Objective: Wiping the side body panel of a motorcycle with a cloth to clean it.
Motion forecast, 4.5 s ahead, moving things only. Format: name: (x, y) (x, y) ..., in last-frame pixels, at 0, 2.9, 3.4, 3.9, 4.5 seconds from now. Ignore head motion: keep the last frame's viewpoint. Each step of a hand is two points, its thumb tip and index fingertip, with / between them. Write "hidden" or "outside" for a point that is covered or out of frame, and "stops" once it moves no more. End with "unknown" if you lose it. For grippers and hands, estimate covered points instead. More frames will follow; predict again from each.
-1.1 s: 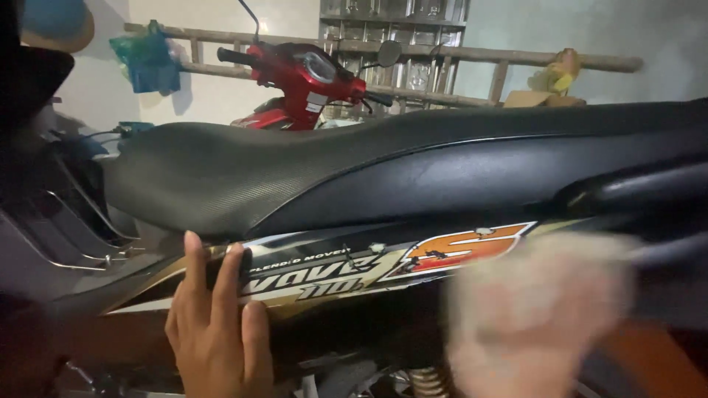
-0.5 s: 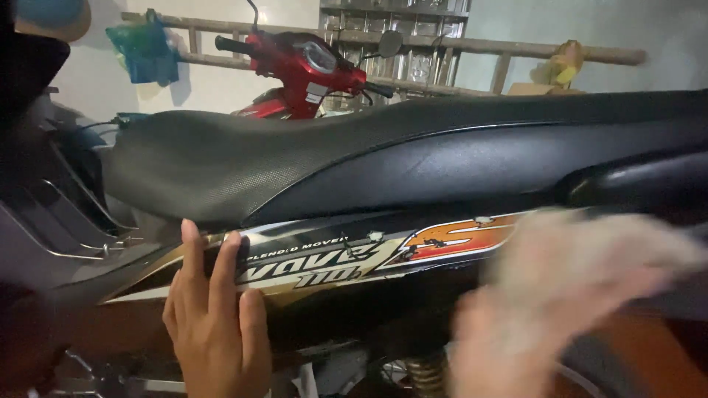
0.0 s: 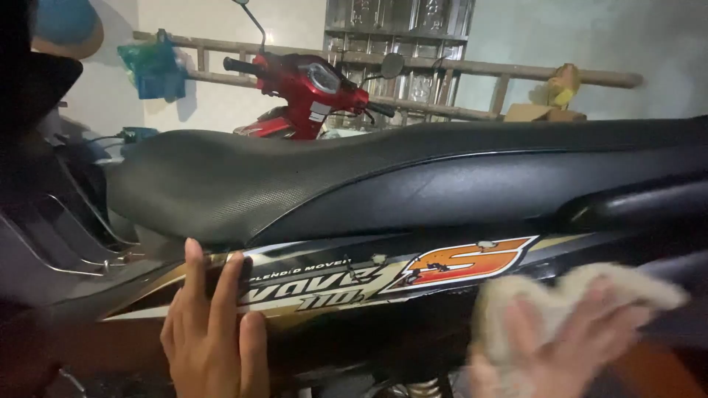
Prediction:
beige cleaning cloth: (570, 307) (527, 297) (428, 359) (112, 255) (249, 379)
left hand: (251, 318)/(238, 261) (249, 316)/(236, 260) (445, 376)/(417, 296) (109, 256)/(118, 187) outside/(301, 358)
right hand: (496, 317)/(529, 275) (501, 308)/(547, 299) (450, 296)/(400, 290) (501, 360)/(541, 289) (451, 376)/(521, 268)

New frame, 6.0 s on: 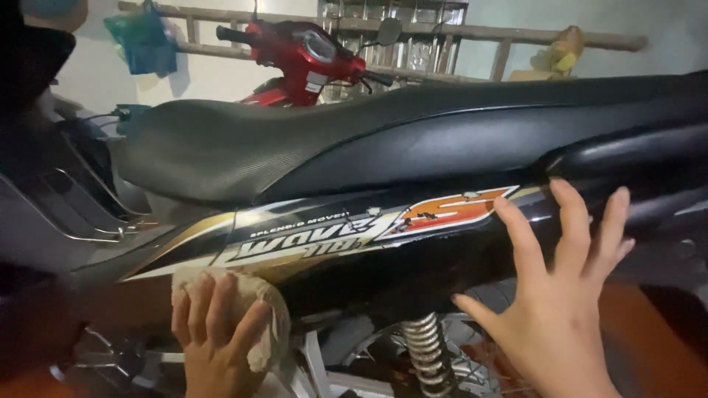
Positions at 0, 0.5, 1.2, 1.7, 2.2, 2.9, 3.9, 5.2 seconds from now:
beige cleaning cloth: (234, 312) (283, 260) (281, 266) (253, 290) (267, 278) (336, 254) (271, 274) (246, 280)
left hand: (288, 338)/(272, 292) (313, 312)/(314, 250) (311, 318)/(308, 250) (307, 330)/(294, 275) (317, 328)/(301, 267) (367, 302)/(381, 254) (326, 324)/(308, 257) (275, 308)/(276, 272)
right hand: (462, 304)/(498, 207) (459, 302)/(496, 207) (473, 298)/(526, 205) (476, 301)/(528, 212) (523, 297)/(582, 200) (515, 308)/(575, 205) (464, 292)/(546, 191) (465, 298)/(536, 200)

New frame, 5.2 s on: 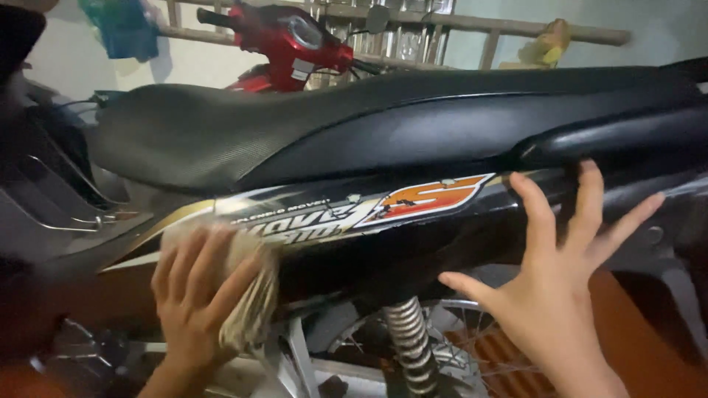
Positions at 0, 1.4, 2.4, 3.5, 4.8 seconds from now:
beige cleaning cloth: (223, 271) (183, 247) (151, 258) (289, 265) (226, 297)
left hand: (254, 298)/(254, 263) (192, 228)/(200, 236) (166, 267)/(165, 218) (318, 298)/(340, 249) (281, 336)/(277, 278)

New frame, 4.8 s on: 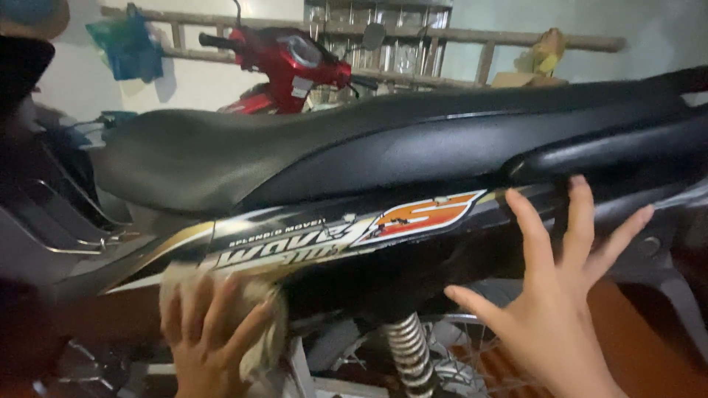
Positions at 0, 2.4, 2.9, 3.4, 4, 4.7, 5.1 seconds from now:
beige cleaning cloth: (227, 312) (278, 248) (264, 267) (282, 241) (222, 307) (225, 309) (245, 309)
left hand: (282, 349)/(277, 291) (314, 289)/(306, 226) (310, 311)/(303, 243) (321, 290)/(306, 231) (267, 329)/(249, 282) (279, 329)/(260, 287) (286, 354)/(282, 295)

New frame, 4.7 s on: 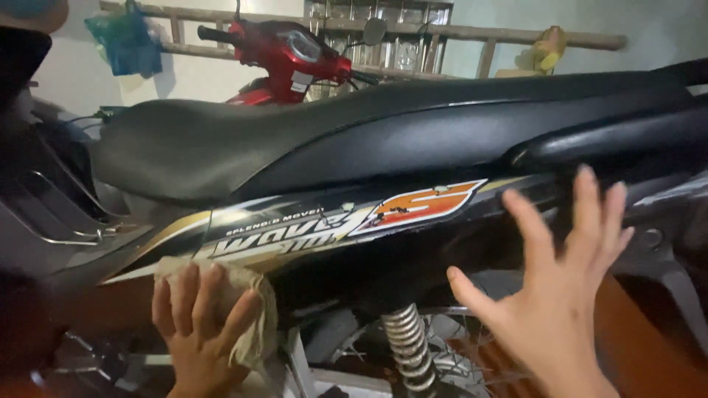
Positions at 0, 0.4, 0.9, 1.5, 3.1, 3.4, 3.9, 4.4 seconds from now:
beige cleaning cloth: (221, 304) (242, 304) (264, 257) (308, 294) hidden (601, 236) (538, 254) (493, 257)
left hand: (277, 325)/(258, 281) (284, 351)/(281, 290) (298, 311)/(292, 246) (356, 321)/(358, 269) (264, 216)/(259, 177) (261, 228)/(233, 177) (263, 224)/(235, 178) (264, 222)/(240, 179)
right hand: (458, 276)/(507, 197) (449, 286)/(516, 191) (459, 287)/(520, 194) (479, 281)/(523, 194) unknown

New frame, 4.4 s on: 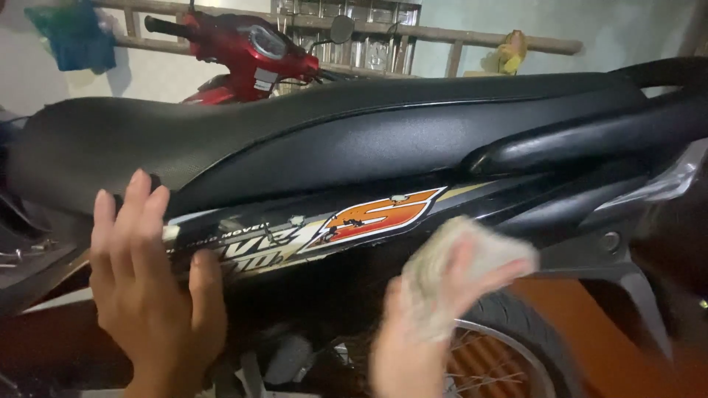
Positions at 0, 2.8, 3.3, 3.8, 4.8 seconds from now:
beige cleaning cloth: (462, 271) (580, 229) (550, 253) (452, 264) (483, 260)
left hand: (196, 245)/(165, 194) (212, 253)/(179, 199) (211, 260)/(179, 207) (197, 262)/(155, 203) (194, 255)/(128, 182)
right hand: (448, 261)/(482, 237) (529, 247)/(553, 217) (579, 258)/(585, 235) (388, 311)/(400, 259) (448, 272)/(439, 248)

